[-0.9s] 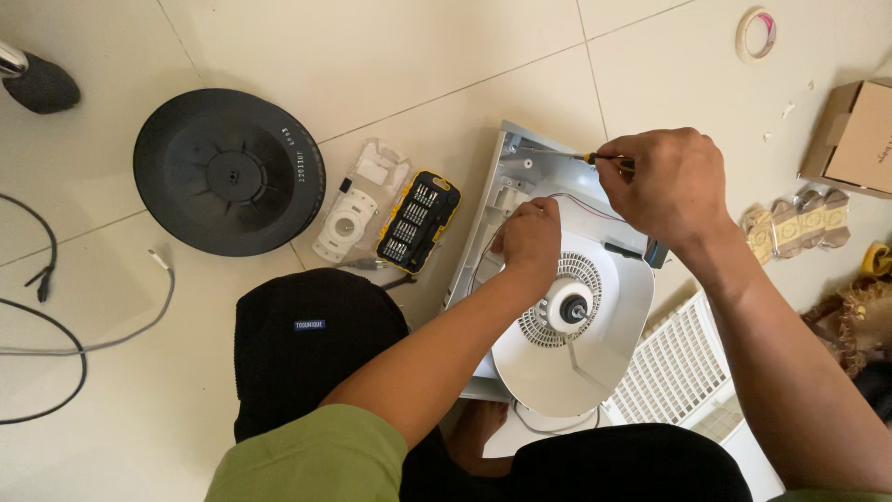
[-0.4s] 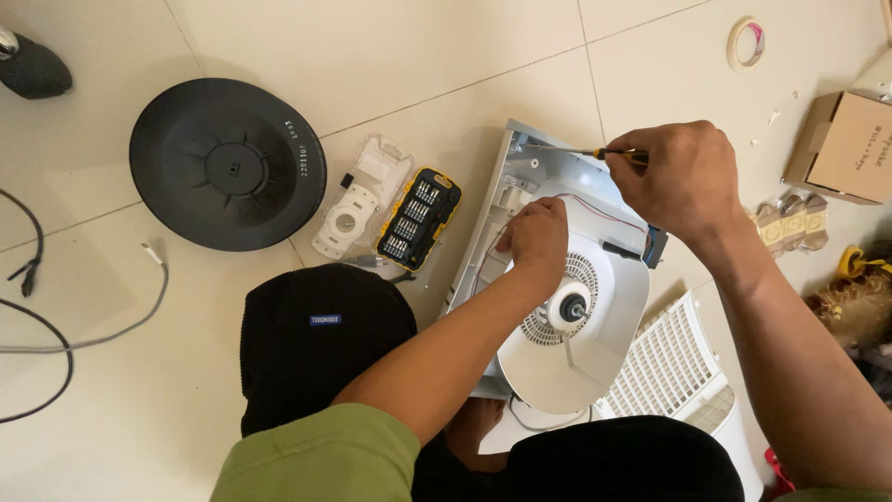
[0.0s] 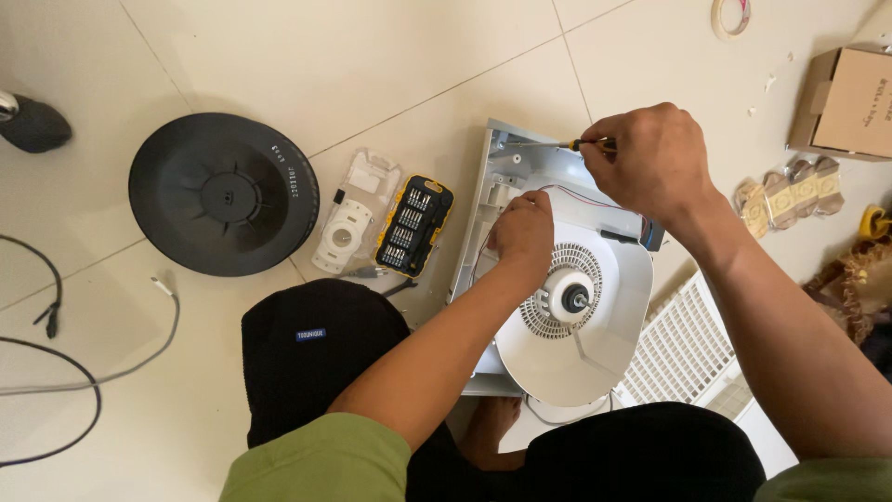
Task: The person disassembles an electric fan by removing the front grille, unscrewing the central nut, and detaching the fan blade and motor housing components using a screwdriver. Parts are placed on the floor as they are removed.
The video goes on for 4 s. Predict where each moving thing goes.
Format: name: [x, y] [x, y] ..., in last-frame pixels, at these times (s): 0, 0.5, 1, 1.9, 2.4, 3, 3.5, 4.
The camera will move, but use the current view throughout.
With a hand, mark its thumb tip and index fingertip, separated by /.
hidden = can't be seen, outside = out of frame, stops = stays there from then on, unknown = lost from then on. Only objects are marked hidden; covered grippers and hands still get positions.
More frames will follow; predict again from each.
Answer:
yellow and black screwdriver: [573, 145] [570, 142] [568, 145] [552, 141] [536, 146] [525, 145] [537, 147] [527, 145]
right hand: [587, 146]/[587, 141] [588, 144]/[587, 140] [588, 143]/[594, 146] [552, 135]/[584, 143] [578, 158]/[589, 164] [566, 146]/[573, 157] [574, 154]/[583, 163] [564, 141]/[575, 152]

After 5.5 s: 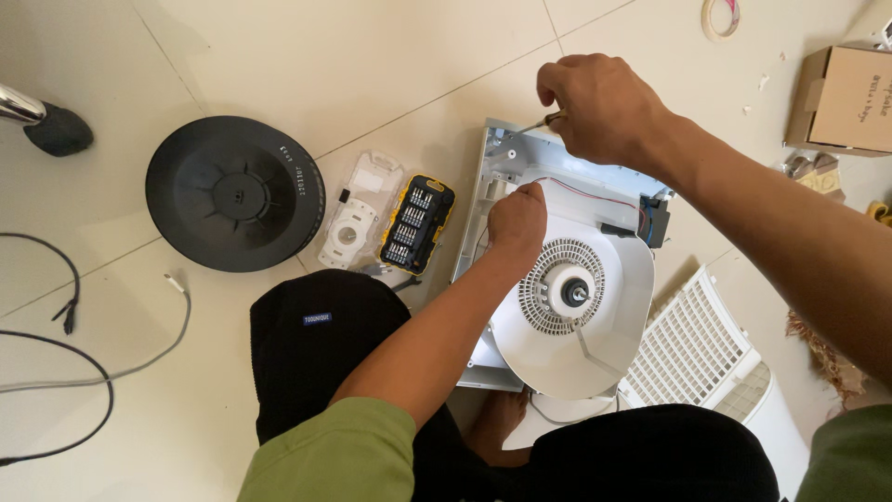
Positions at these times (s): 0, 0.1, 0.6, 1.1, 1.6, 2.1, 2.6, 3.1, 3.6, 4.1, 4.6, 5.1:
yellow and black screwdriver: [546, 121] [545, 123] [545, 122] [550, 114] [546, 115] [636, 135] [618, 186] [601, 180] [598, 177] [785, 239] [760, 248] [732, 232]
small metal screw: hidden hidden hidden hidden [499, 138] [453, 116] [346, 139] hidden hidden hidden hidden hidden
left hand: [523, 223]/[514, 189] [521, 220]/[514, 190] [486, 163]/[483, 153] [498, 147]/[494, 138] [498, 142]/[498, 134] [454, 119]/[455, 111] [352, 143]/[348, 135] [354, 159]/[362, 152] [358, 154]/[362, 141] [582, 178]/[594, 164] [622, 241]/[639, 170] [619, 247]/[638, 172]
right hand: [546, 120]/[559, 101] [542, 116]/[574, 103] [554, 117]/[565, 102] [546, 98]/[571, 98] [567, 110]/[561, 103] [661, 137]/[662, 125] [647, 192]/[642, 184] [623, 178]/[622, 172] [621, 178]/[623, 174] [798, 251]/[806, 243] [772, 255]/[777, 248] [744, 237]/[746, 233]

